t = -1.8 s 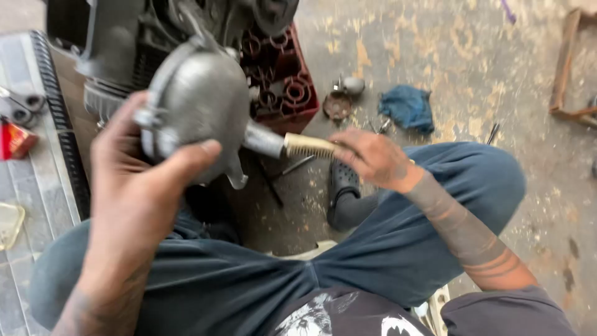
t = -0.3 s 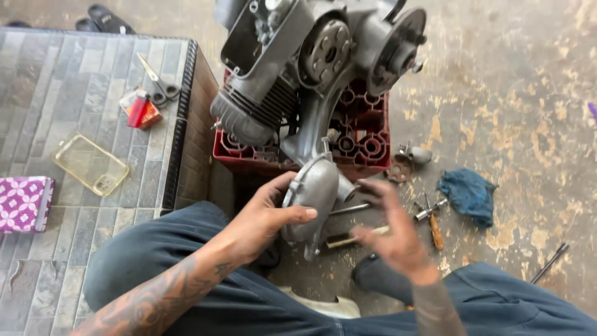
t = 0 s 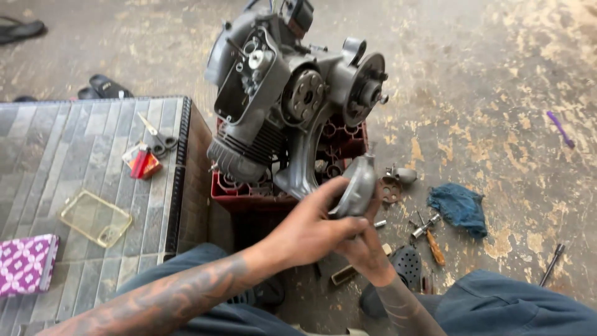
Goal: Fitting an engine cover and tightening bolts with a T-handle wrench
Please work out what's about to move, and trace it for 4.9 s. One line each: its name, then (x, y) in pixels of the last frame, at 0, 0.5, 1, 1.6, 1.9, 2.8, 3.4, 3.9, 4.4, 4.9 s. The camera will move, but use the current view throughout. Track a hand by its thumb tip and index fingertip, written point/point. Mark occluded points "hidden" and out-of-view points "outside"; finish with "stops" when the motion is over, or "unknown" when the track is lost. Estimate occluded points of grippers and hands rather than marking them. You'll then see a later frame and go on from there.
domed grey metal engine cover: (356, 189) (358, 117) (329, 114) (304, 92) (305, 89) (303, 89) (305, 92) (303, 89) stops
left hand: (365, 223)/(368, 189) (264, 136)/(268, 95) (266, 142)/(272, 103) stops
right hand: (347, 238)/(362, 179) (325, 152)/(389, 91) (307, 146)/(355, 87) (286, 117)/(323, 62) (286, 118)/(322, 62) (287, 117)/(319, 60) (290, 122)/(316, 62) (286, 121)/(316, 58) stops

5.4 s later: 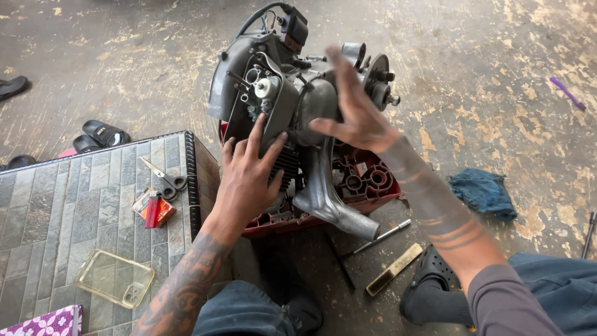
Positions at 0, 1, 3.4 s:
domed grey metal engine cover: (315, 110) (309, 98) (317, 117)
right hand: (312, 125)/(330, 53) (293, 117)/(306, 67) (434, 26)/(417, 5)

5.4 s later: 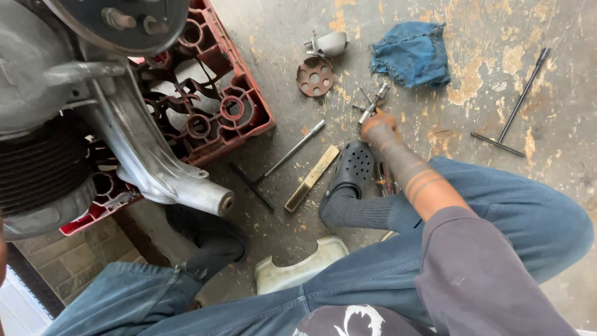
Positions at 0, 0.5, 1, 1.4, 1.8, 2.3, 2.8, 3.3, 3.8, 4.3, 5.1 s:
small steel bolt: hidden hidden (355, 130) (330, 46) (36, 170) outside outside outside outside outside outside
right hand: (371, 134)/(374, 130) (371, 128)/(374, 129) (362, 129)/(366, 123) (329, 54)/(327, 56) (43, 167)/(34, 170) outside outside outside outside outside outside

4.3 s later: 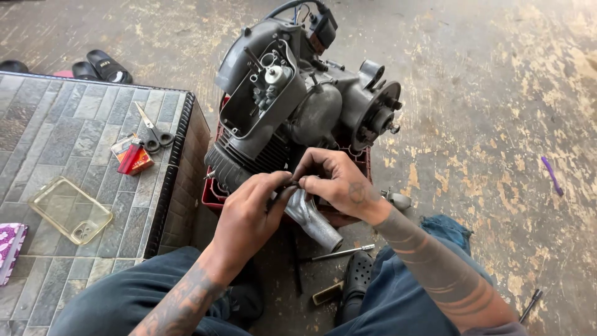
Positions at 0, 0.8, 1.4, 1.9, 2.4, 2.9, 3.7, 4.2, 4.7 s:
small steel bolt: (293, 183) (341, 91) (335, 86) (330, 85) (331, 82) stops
left hand: (290, 185)/(290, 174) (258, 163)/(240, 125) (266, 177)/(239, 124) (264, 178)/(238, 124) (264, 179)/(237, 122) (267, 182)/(238, 123) stops
right hand: (299, 182)/(291, 180) (343, 95)/(343, 86) (341, 89)/(342, 81) (335, 84)/(337, 87) (338, 73)/(341, 94) (337, 88)/(343, 90) (338, 77)/(338, 95) (340, 73)/(342, 94) (340, 80)/(344, 95)

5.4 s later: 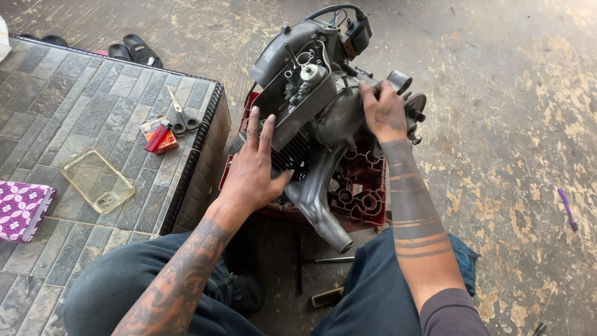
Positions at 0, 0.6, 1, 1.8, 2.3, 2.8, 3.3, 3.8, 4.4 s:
small steel bolt: hidden hidden hidden hidden hidden (401, 279) (420, 232) (378, 245) (378, 233)
left hand: (289, 177)/(272, 116) (288, 178)/(272, 117) (291, 175)/(273, 115) (287, 162)/(268, 156) (285, 159)/(268, 150) (292, 163)/(257, 133) (338, 193)/(342, 159) (366, 259)/(381, 250) (375, 239)/(380, 235)
right hand: (362, 82)/(367, 99) (365, 77)/(366, 99) (394, 98)/(395, 125) (408, 280)/(407, 273) (408, 290)/(394, 275) (399, 286)/(401, 281) (425, 237)/(422, 233) (382, 252)/(377, 246) (377, 241)/(374, 231)

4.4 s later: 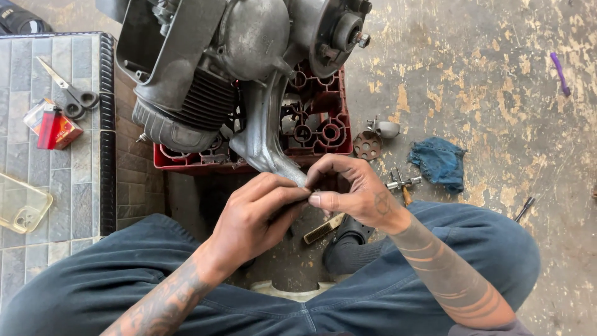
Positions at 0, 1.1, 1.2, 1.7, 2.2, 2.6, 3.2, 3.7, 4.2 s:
small steel bolt: (308, 192) (223, 57) (221, 57) (221, 64) (219, 58) (230, 44) (226, 52) (220, 61) (230, 59)
left hand: (303, 201)/(308, 195) (190, 107)/(144, 68) (198, 112)/(148, 68) (201, 118)/(151, 72) (202, 119)/(149, 73) stops
right hand: (309, 201)/(305, 189) (226, 62)/(227, 54) (227, 62)/(229, 55) (225, 66)/(228, 62) (216, 55)/(231, 57) (225, 40)/(244, 62) (218, 50)/(241, 65) (211, 63)/(236, 61) (222, 58)/(240, 74)

